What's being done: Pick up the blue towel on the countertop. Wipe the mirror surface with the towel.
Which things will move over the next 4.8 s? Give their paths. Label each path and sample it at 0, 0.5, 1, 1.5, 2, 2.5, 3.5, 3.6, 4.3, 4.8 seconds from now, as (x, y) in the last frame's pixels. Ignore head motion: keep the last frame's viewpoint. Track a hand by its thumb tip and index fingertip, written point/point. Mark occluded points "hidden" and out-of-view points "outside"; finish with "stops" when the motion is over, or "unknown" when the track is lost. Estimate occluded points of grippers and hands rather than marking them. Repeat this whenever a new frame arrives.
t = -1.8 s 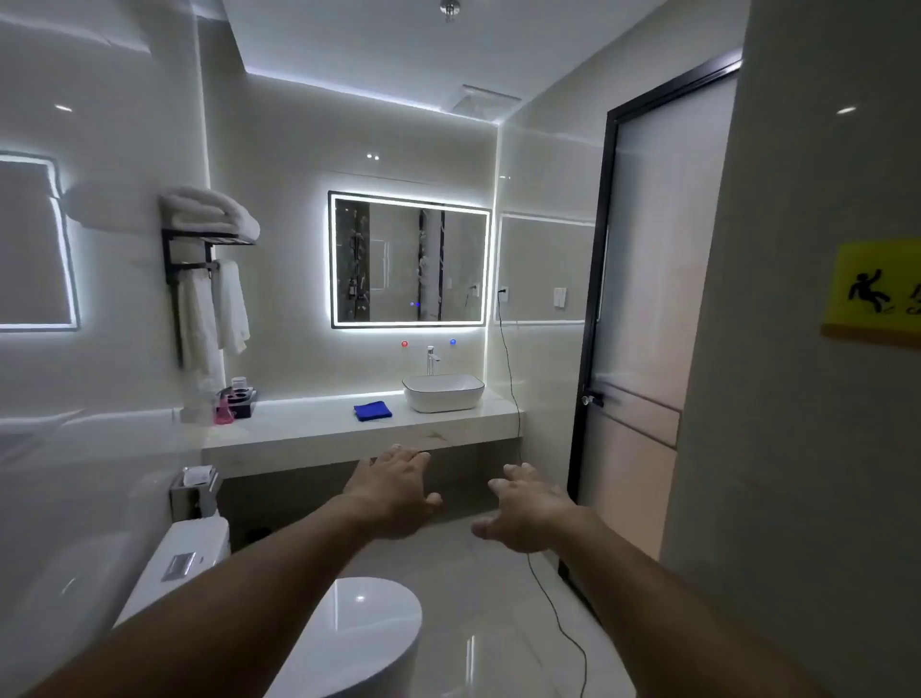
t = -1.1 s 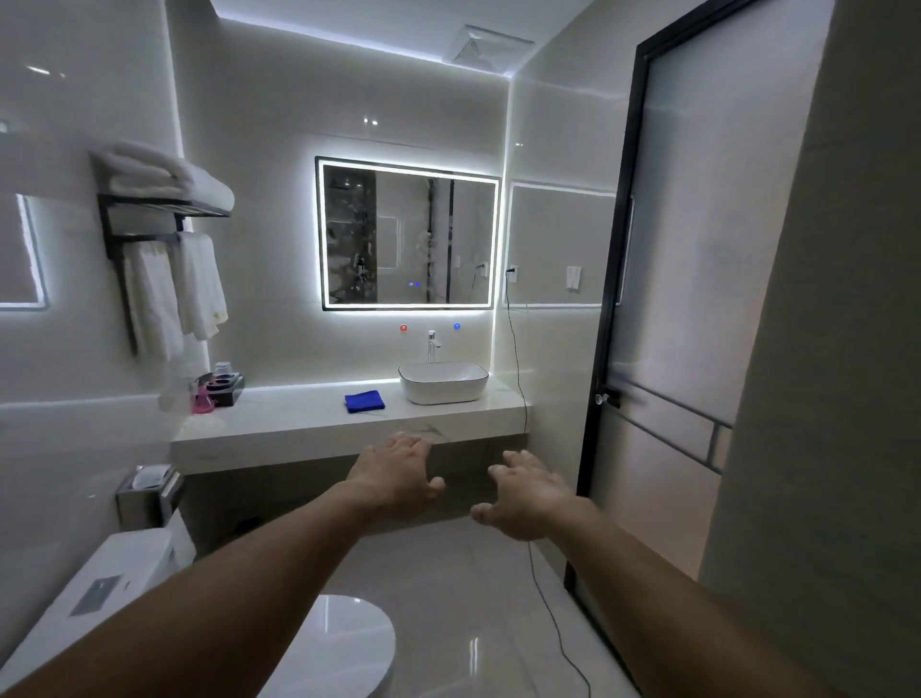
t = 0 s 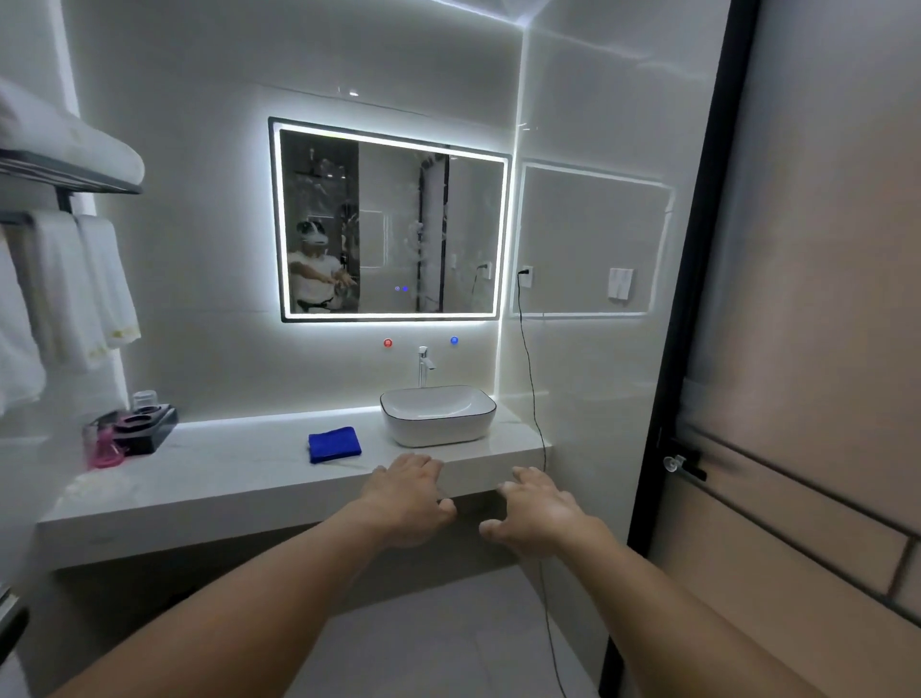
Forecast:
folded blue towel: (334, 445) (334, 445) (334, 445) (334, 445) (334, 445) (334, 445) (335, 443) (333, 438) (305, 322) (289, 307)
left hand: (452, 497)/(441, 457) (450, 427)/(438, 400) (388, 384)/(379, 372) (361, 364)/(351, 353) (335, 372)/(326, 364) (330, 403)/(324, 401) (324, 435)/(320, 437) (323, 429)/(319, 430) (300, 316)/(298, 314) (287, 298)/(284, 298)
right hand: (479, 523)/(500, 480) (470, 441)/(480, 417) (407, 393)/(415, 379) (372, 373)/(376, 362) (342, 379)/(345, 372) (335, 408)/(342, 406) (339, 430)/(340, 433) (340, 426)/(340, 428) (323, 322)/(321, 322) (305, 301)/(304, 303)

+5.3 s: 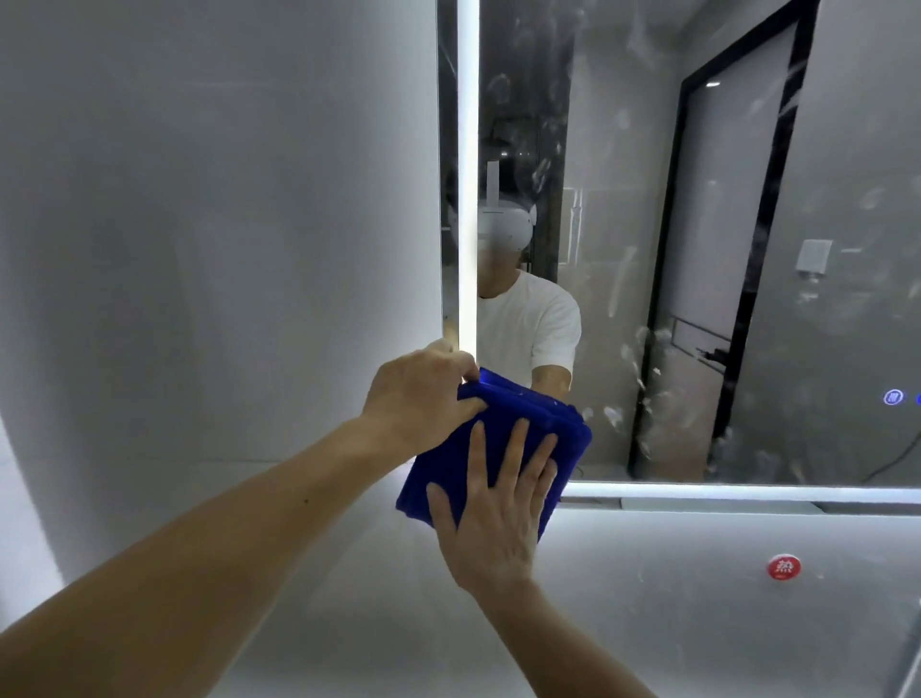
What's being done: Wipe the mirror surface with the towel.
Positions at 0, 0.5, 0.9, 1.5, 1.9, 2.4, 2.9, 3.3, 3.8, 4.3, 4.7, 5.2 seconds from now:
folded blue towel: (492, 455) (479, 502) (477, 374) (488, 469) (491, 283) (504, 365) (494, 110) (499, 296) (485, 19) (491, 225) (474, 63) (478, 125)
left hand: (483, 388)/(476, 373) (431, 341)/(422, 307) (416, 320)/(405, 277) (406, 283)/(381, 219) (395, 235)/(368, 163) (386, 225)/(363, 149) (386, 122)/(360, 32) (380, 122)/(355, 29) (356, 35)/outside (361, 40)/outside (337, 22)/outside (346, 18)/outside
right hand: (442, 482)/(487, 426) (451, 520)/(454, 470) (440, 382)/(451, 322) (453, 484)/(458, 431) (447, 295)/(466, 229) (468, 377)/(480, 331) (421, 120)/(484, 34) (454, 318)/(472, 261) (435, 26)/outside (444, 244)/(462, 194) (426, 77)/(449, 2) (436, 134)/(459, 52)

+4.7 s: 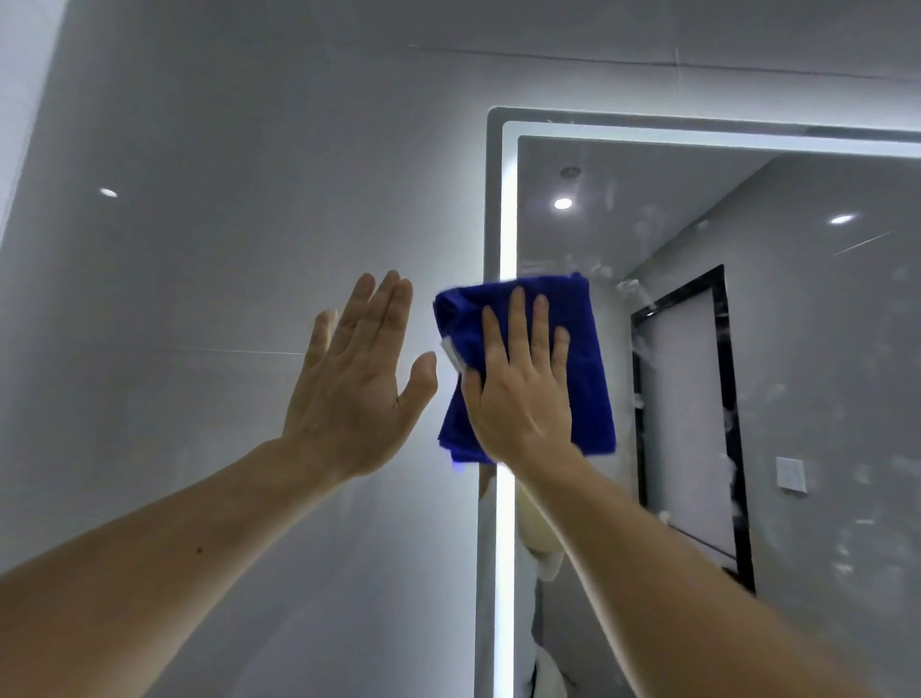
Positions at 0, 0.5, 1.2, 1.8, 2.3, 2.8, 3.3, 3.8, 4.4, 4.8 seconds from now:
folded blue towel: (525, 368) (533, 418) (550, 449) (536, 220) (618, 171) (592, 157) (588, 325) (606, 214) (589, 361) (587, 165)
left hand: (428, 348)/(404, 270) (434, 344)/(408, 270) (437, 343)/(414, 267) (471, 242)/(449, 170) (482, 187)/(452, 121) (499, 177)/(469, 108) (511, 213)/(480, 151) (516, 215)/(489, 150) (516, 251)/(491, 187) (494, 213)/(470, 146)
right hand: (473, 361)/(492, 311) (480, 405)/(501, 346) (490, 443)/(512, 383) (484, 202)/(505, 151) (582, 142)/(612, 105) (551, 132)/(577, 88) (536, 318)/(537, 267) (557, 196)/(579, 143) (538, 367)/(528, 309) (528, 146)/(560, 96)

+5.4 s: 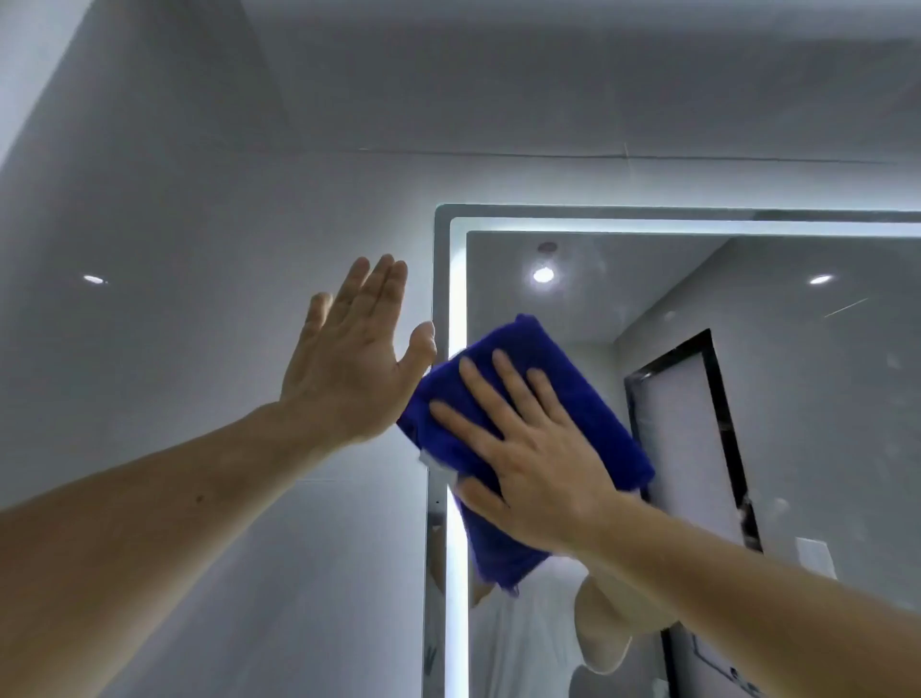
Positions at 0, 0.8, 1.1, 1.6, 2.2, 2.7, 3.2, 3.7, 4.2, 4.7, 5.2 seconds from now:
folded blue towel: (524, 446) (525, 533) (532, 675) (526, 499) outside outside outside outside outside outside outside
left hand: (425, 316)/(398, 252) (399, 451)/(380, 371) (419, 513)/(403, 424) (415, 533)/(390, 451) (434, 663)/(404, 553) (468, 670)/(436, 560) outside/(403, 585) (491, 686)/(447, 569) (528, 695)/(485, 573) (552, 621)/(516, 524) (578, 604)/(538, 506)
right hand: (453, 465)/(438, 396) (446, 530)/(466, 452) (456, 675)/(475, 576) (462, 493)/(488, 419) outside outside outside outside outside outside/(650, 613) outside

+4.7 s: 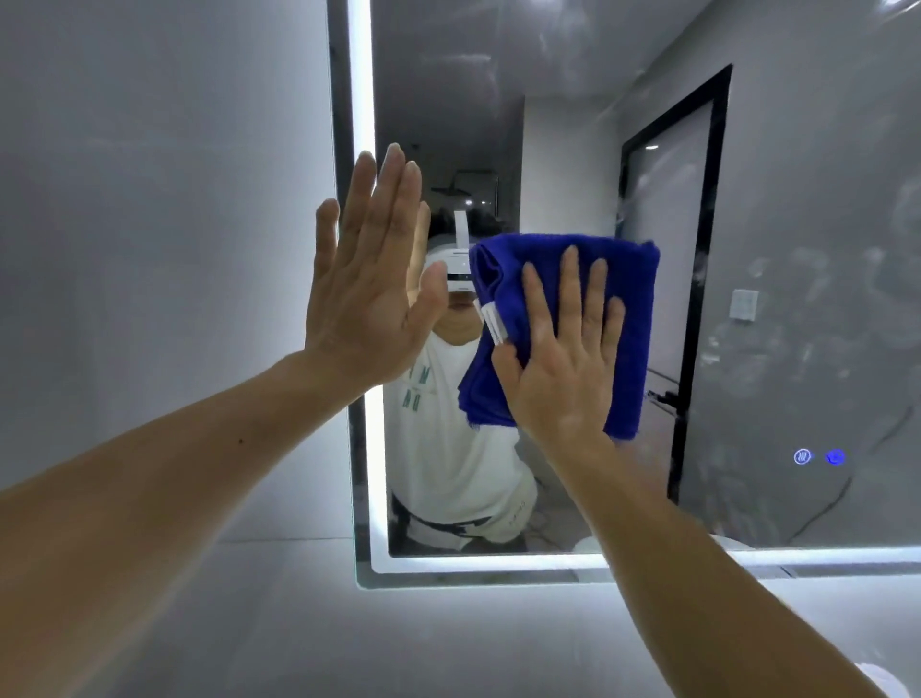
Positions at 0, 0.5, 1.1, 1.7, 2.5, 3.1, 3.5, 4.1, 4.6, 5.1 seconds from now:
folded blue towel: (560, 334) (544, 462) (544, 300) (535, 64) (530, 20) (580, 12) outside outside outside outside
left hand: (435, 244)/(402, 155) (457, 227)/(427, 138) (422, 174)/(393, 84) (397, 96)/outside (395, 29)/outside (405, 3)/outside outside outside outside outside
right hand: (507, 334)/(537, 263) (490, 469)/(504, 404) (493, 299)/(522, 224) (476, 40)/outside (440, 7)/outside outside outside outside outside outside

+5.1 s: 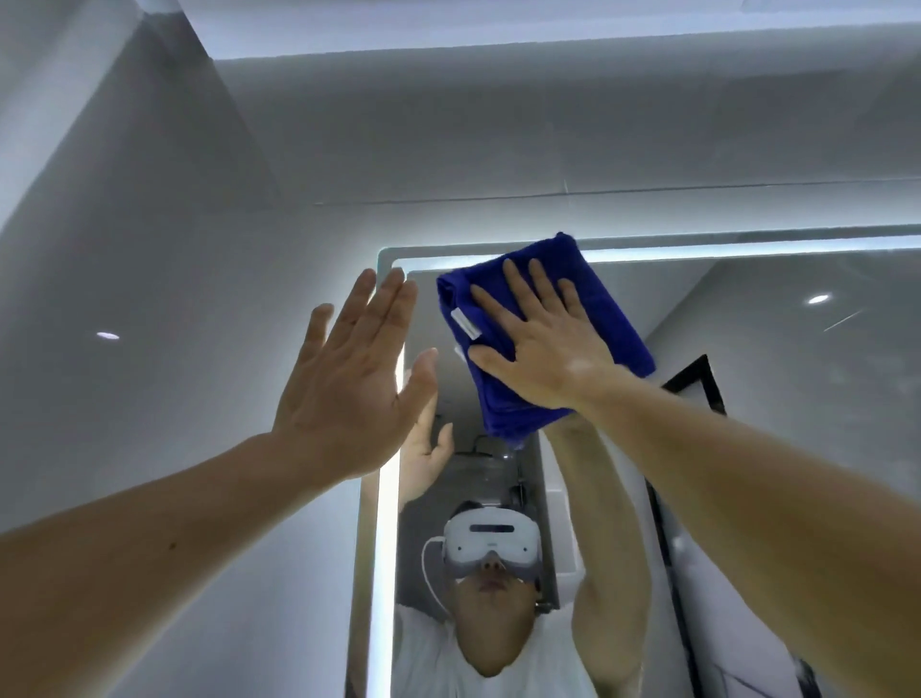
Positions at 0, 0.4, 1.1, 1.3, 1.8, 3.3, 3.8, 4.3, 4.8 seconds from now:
folded blue towel: (538, 334) (605, 592) (621, 531) (648, 693) (642, 581) outside outside outside outside
left hand: (429, 344)/(408, 268) (476, 405)/(449, 326) (507, 487)/(477, 404) (519, 542)/(480, 448) (536, 547)/(497, 451) outside/(516, 656) outside/(493, 652) outside/(540, 665) outside/(616, 673)
right hand: (476, 341)/(479, 277) (543, 632)/(513, 542) (541, 536)/(547, 454) outside/(560, 595) (566, 587)/(572, 495) outside outside outside outside

